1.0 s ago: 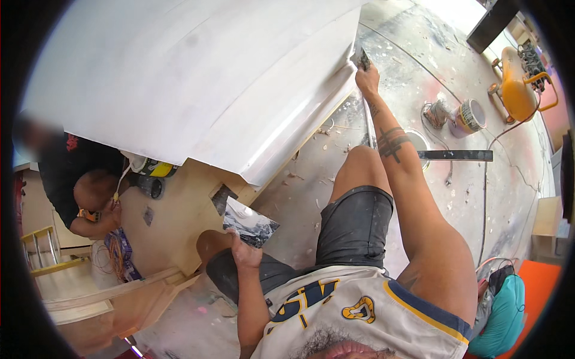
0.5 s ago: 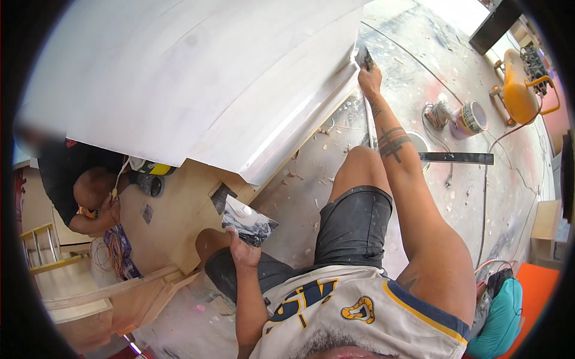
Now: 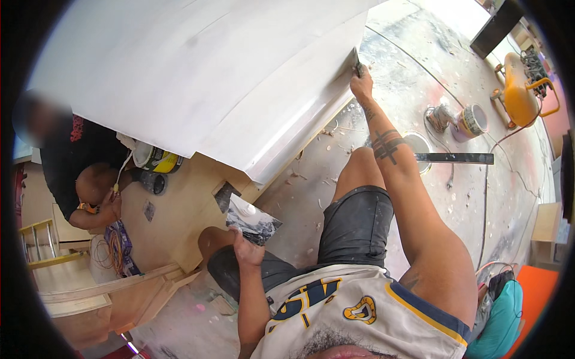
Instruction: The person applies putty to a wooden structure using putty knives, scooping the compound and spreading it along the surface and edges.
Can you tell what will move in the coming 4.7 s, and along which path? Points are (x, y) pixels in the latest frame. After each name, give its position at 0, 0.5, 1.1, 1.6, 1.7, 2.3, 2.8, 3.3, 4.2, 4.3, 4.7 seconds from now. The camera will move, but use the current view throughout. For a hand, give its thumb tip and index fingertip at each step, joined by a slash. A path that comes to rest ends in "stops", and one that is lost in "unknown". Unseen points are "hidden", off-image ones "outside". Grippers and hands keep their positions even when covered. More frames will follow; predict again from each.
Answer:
wide putty blade loaded with putty: hidden hidden (251, 222) (239, 224) (239, 225) (255, 237) (245, 233) (244, 225) (251, 225) (248, 230) (247, 233)
small metal putty scraper: (357, 62) (340, 79) (305, 112) (262, 152) (256, 162) (265, 234) (367, 85) (365, 59) (352, 73) (338, 82) (315, 103)
right hand: (355, 69)/(357, 64) (337, 86)/(340, 78) (301, 120)/(305, 109) (266, 159)/(270, 147) (257, 170)/(260, 157) (287, 243)/(255, 240) (375, 93)/(373, 82) (365, 63)/(365, 56) (344, 83)/(346, 72) (336, 89)/(340, 78) (313, 112)/(317, 96)

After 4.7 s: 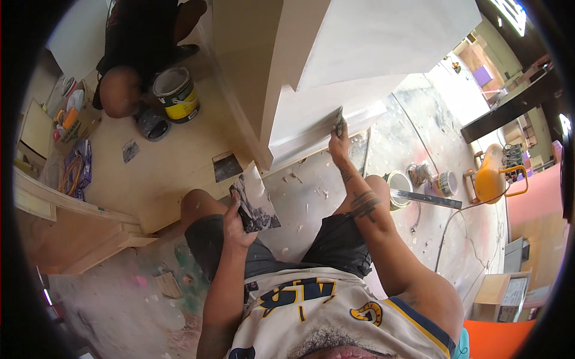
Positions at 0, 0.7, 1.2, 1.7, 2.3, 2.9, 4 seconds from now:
wide putty blade loaded with putty: (255, 201) (241, 199) (250, 198) (246, 201) (246, 194) (243, 195) (252, 200)
small metal putty scraper: (339, 121) (277, 153) (268, 213) (372, 131) (388, 109) (380, 108) (287, 139)
left hand: (237, 192)/(247, 184) (224, 197)/(234, 184) (240, 198)/(253, 186) (232, 196)/(238, 187) stops
right hand: (335, 127)/(342, 117) (271, 157)/(276, 142) (283, 222)/(262, 211) (369, 139)/(371, 125) (383, 111)/(383, 108) (376, 112)/(376, 106) (285, 149)/(293, 136)

